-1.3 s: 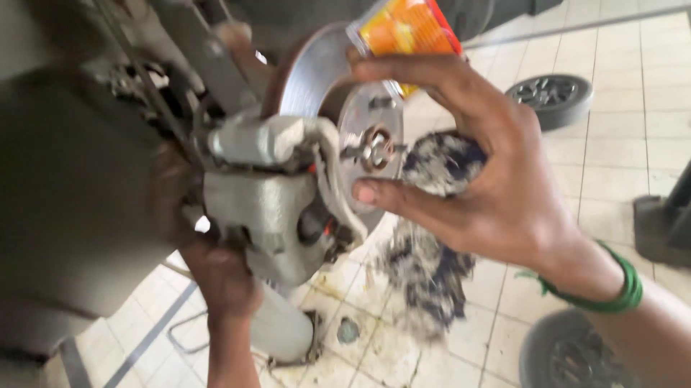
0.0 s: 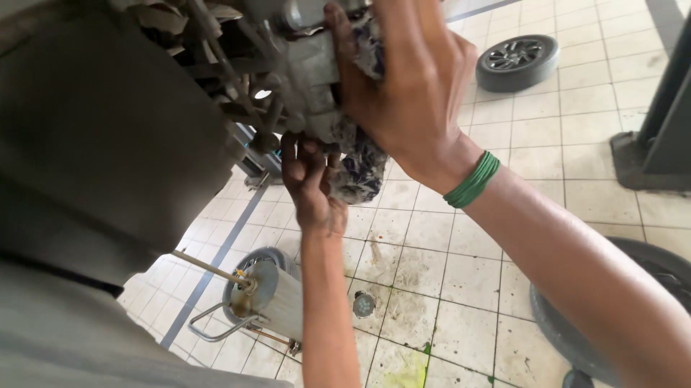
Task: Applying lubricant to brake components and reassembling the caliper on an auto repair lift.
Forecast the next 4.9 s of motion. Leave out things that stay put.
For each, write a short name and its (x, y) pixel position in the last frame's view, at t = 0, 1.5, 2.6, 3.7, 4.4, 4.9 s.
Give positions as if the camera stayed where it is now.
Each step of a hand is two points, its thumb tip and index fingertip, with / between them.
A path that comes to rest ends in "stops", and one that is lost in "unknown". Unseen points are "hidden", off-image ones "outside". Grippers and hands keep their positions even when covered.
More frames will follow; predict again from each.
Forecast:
orange grease sachet: hidden (588, 234) (568, 249) (567, 268) (570, 274) (568, 277)
dirty blue and white rag: (360, 162) (590, 350) (581, 338) (578, 350) stops
small dark caliper bolt: hidden hidden (353, 137) (335, 149) (333, 153) (331, 158)
left hand: (322, 152)/(290, 127) (382, 157)/(360, 127) (331, 143)/(331, 125) (325, 168)/(290, 104) (328, 147)/(337, 153) (325, 165)/(318, 131)
right hand: (350, 30)/outside (574, 262)/(579, 251) (561, 272)/(563, 263) (566, 291)/(567, 281) (568, 303)/(564, 291) (567, 300)/(565, 291)

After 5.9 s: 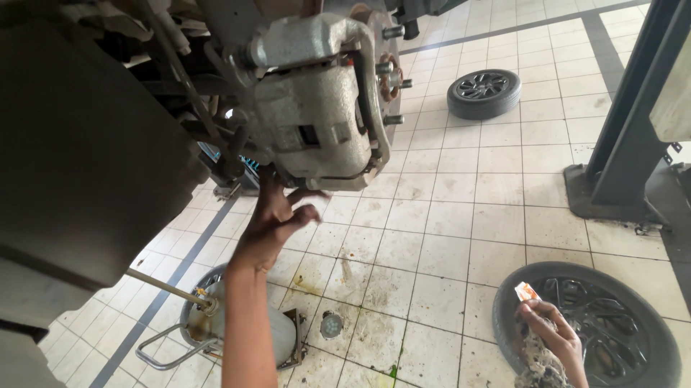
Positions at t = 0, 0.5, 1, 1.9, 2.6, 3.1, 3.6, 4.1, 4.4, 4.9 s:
orange grease sachet: (527, 292) (532, 292) (536, 298) (533, 301) (520, 298) (487, 292) outside outside outside outside
dirty blue and white rag: (541, 362) (545, 361) (547, 363) (547, 360) (536, 368) (517, 387) outside outside outside outside
left hand: (260, 198)/(274, 207) (281, 195)/(275, 169) (300, 192)/(272, 146) (278, 184)/(289, 194) (270, 185)/(284, 188) (495, 381)/(474, 342) outside outside outside outside
right hand: (524, 327)/(521, 311) (524, 333)/(522, 309) (534, 324)/(534, 311) (531, 337)/(527, 318) (518, 341)/(513, 315) (487, 323)/(482, 307) outside outside outside outside

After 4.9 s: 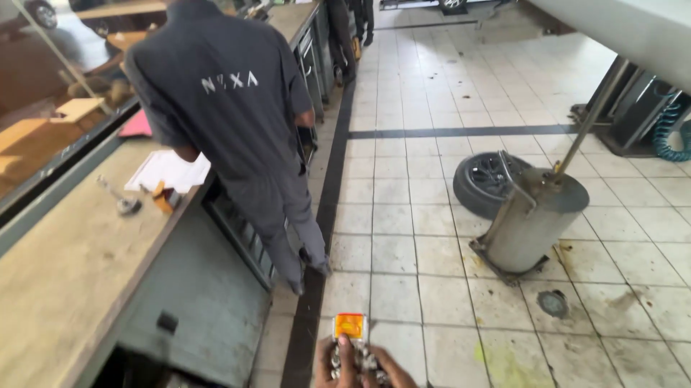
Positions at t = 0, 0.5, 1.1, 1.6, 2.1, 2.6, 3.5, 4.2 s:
orange grease sachet: (349, 325) (350, 203) (382, 105) (430, 65) (463, 41) (489, 28) outside (554, 1)
dirty blue and white rag: (356, 363) (343, 228) (370, 114) (421, 81) (452, 59) (477, 32) outside (545, 6)
left hand: (347, 345)/(344, 343) (346, 211)/(344, 210) (376, 102)/(376, 110) (424, 64)/(426, 69) (461, 39)/(459, 44) (485, 26)/(483, 32) outside outside/(554, 2)
right hand: (369, 372)/(371, 343) (362, 222)/(353, 228) (386, 121)/(371, 123) (425, 87)/(419, 91) (450, 78)/(451, 76) (550, 1)/(551, 4) outside (542, 8)/(545, 9)

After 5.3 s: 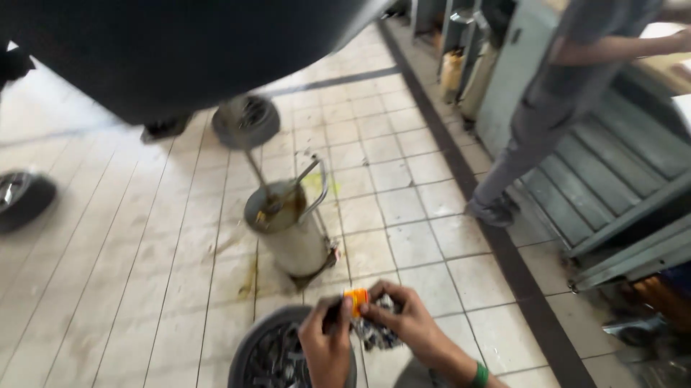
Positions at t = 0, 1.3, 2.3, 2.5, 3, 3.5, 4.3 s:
orange grease sachet: (357, 301) (501, 201) (514, 207) (515, 207) (522, 207) (513, 224) (510, 225)
dirty blue and white rag: (377, 329) (524, 217) (537, 221) (541, 220) (544, 225) (531, 239) (529, 237)
left hand: (346, 302)/(345, 303) (500, 206)/(498, 216) (519, 209)/(513, 217) (520, 211)/(514, 219) (523, 210)/(519, 214) (512, 229)/(507, 233) (495, 244)/(493, 250)
right hand: (361, 309)/(365, 309) (513, 205)/(514, 208) (524, 214)/(520, 213) (525, 213)/(522, 212) (529, 213)/(525, 212) (518, 228)/(516, 229) (516, 228)/(513, 230)

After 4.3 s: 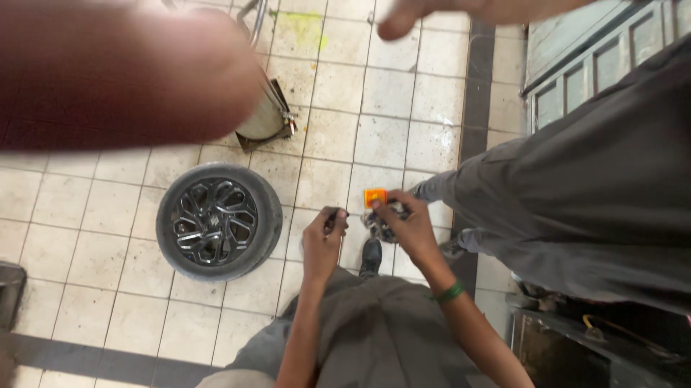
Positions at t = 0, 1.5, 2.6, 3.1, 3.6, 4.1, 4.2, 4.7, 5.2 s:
orange grease sachet: (375, 198) (365, 215) (363, 218) (364, 218) (365, 216) (363, 216) (363, 216) (362, 218) (345, 218)
dirty blue and white rag: (385, 221) (378, 235) (377, 237) (377, 238) (378, 236) (377, 236) (377, 237) (376, 237) (362, 238)
left hand: (344, 214)/(346, 217) (360, 221)/(356, 223) (358, 222)/(356, 224) (360, 222)/(357, 224) (360, 222)/(358, 224) (359, 221)/(356, 223) (359, 221)/(356, 223) (358, 224)/(355, 226) (345, 225)/(344, 226)
right hand: (376, 206)/(376, 204) (367, 225)/(368, 222) (365, 226)/(365, 221) (366, 226)/(367, 222) (367, 227)/(367, 220) (366, 226)/(366, 220) (366, 226)/(366, 220) (366, 225)/(366, 221) (353, 225)/(354, 224)

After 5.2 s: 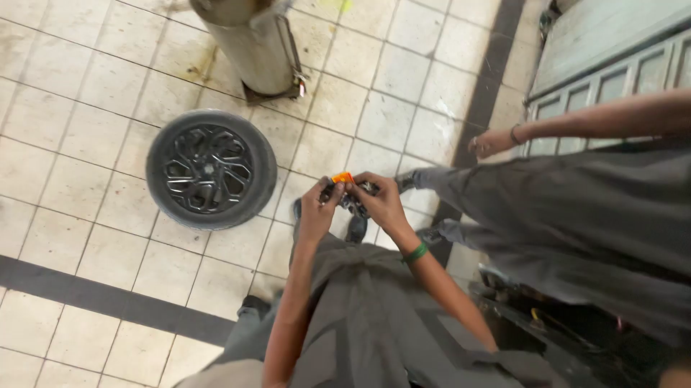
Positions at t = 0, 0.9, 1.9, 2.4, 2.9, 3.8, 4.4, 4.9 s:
orange grease sachet: (342, 179) (121, 140) hidden hidden hidden outside outside outside
dirty blue and white rag: (355, 200) (170, 172) hidden hidden hidden outside outside outside
left hand: (342, 185)/(340, 187) (118, 151)/(138, 157) unknown
right hand: (350, 187)/(350, 186) (190, 175)/(181, 171) unknown

